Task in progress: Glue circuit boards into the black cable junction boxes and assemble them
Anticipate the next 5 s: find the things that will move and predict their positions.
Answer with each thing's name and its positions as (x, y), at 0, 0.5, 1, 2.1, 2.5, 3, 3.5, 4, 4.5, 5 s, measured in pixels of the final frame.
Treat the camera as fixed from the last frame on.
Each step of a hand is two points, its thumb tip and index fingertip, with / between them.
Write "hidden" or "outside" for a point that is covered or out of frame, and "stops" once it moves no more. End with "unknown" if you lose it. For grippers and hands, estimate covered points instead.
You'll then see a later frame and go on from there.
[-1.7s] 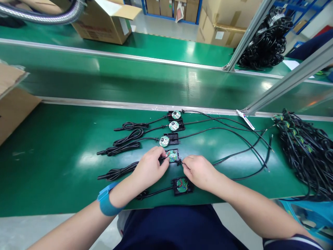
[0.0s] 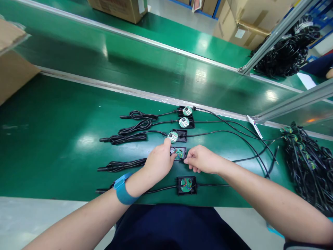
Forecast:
left hand: (173, 154)/(171, 148) (173, 154)/(172, 146) (173, 154)/(172, 147) (168, 155)/(166, 159) (170, 153)/(164, 162) (176, 159)/(165, 159) (161, 137)/(165, 135) (165, 135)/(164, 132) (180, 138)/(171, 137) (179, 137)/(173, 136)
right hand: (185, 161)/(189, 165) (190, 156)/(188, 158) (188, 158)/(185, 152) (182, 160)/(177, 155) (182, 160)/(178, 156) (182, 163)/(172, 154) (191, 142)/(189, 142) (187, 145)/(187, 144) (187, 143)/(191, 144) (189, 139)/(189, 142)

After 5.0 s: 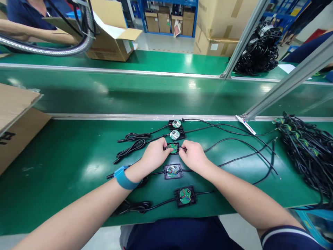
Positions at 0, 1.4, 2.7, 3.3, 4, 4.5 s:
left hand: (172, 149)/(165, 150) (171, 152)/(167, 144) (171, 151)/(167, 147) (171, 154)/(164, 158) (168, 153)/(168, 153) (177, 152)/(166, 157)
right hand: (181, 149)/(181, 152) (180, 148)/(182, 148) (175, 151)/(180, 147) stops

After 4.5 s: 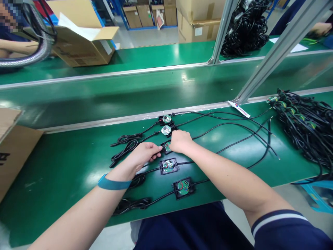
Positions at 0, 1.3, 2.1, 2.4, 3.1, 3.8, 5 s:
left hand: (168, 147)/(159, 153) (165, 148)/(161, 151) (164, 151)/(159, 154) (157, 139)/(157, 141) (161, 134)/(159, 137) (169, 128)/(161, 130) (169, 131)/(164, 128)
right hand: (170, 146)/(173, 139) (165, 147)/(173, 139) (165, 151)/(175, 142) (177, 126)/(177, 124) (177, 127)/(180, 133) (178, 131)/(181, 137) (179, 130)/(176, 130)

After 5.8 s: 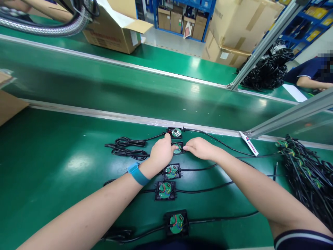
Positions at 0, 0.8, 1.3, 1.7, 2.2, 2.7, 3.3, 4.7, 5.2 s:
black junction box with circuit board and cables: (177, 148) (178, 148) (177, 150) (175, 151) (174, 152) (175, 153) (176, 153) (175, 155) (174, 161)
left hand: (175, 147)/(170, 142) (176, 147)/(170, 142) (175, 148)/(171, 142) (173, 155)/(169, 144) (167, 154)/(168, 146) (169, 150)/(168, 154) (171, 152)/(169, 157) (171, 158)/(168, 156) (167, 165)/(164, 165)
right hand: (183, 148)/(188, 154) (183, 149)/(186, 150) (180, 150)/(182, 147) (178, 155)/(183, 149) (178, 155)/(180, 149) (175, 155)/(179, 147) (174, 155)/(178, 147) (171, 157)/(179, 147) (172, 165)/(180, 155)

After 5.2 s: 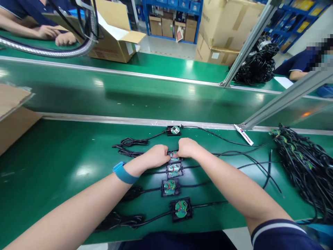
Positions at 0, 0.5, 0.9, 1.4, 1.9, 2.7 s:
left hand: (168, 159)/(166, 159) (166, 135)/(166, 128) (168, 130)/(165, 130) (173, 131)/(166, 129) (171, 132)/(166, 128) (171, 134)/(168, 130)
right hand: (173, 159)/(179, 150) (185, 126)/(184, 128) (185, 130)/(184, 133) (182, 134)/(181, 136) (180, 134)/(180, 136) (178, 133)/(182, 137)

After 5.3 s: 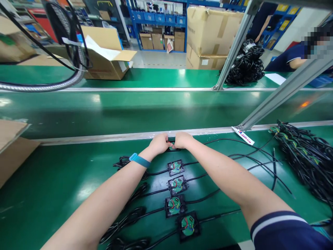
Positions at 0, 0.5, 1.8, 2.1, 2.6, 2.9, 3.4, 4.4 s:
black junction box with circuit board and cables: (177, 185) (177, 185) (177, 185) (177, 185) (177, 185) (177, 185) (177, 185) (157, 169)
black junction box with circuit board and cables: (176, 167) (176, 167) (176, 167) (176, 167) (176, 167) (176, 167) (176, 168) (157, 166)
black junction box with circuit board and cables: (172, 144) (171, 146) (171, 147) (171, 148) (171, 147) (170, 148) (175, 165) (156, 163)
left hand: (170, 145)/(167, 142) (166, 143)/(163, 147) (167, 147)/(162, 149) (169, 148)/(162, 148) (166, 147)/(160, 147) (154, 153)/(153, 151) (157, 173)/(156, 175) (129, 165)/(133, 166)
right hand: (171, 150)/(175, 143) (172, 151)/(175, 143) (172, 151)/(173, 143) (166, 150)/(175, 143) (167, 150)/(174, 140) (170, 156)/(172, 145) (183, 171)/(174, 161) (194, 169)/(185, 165)

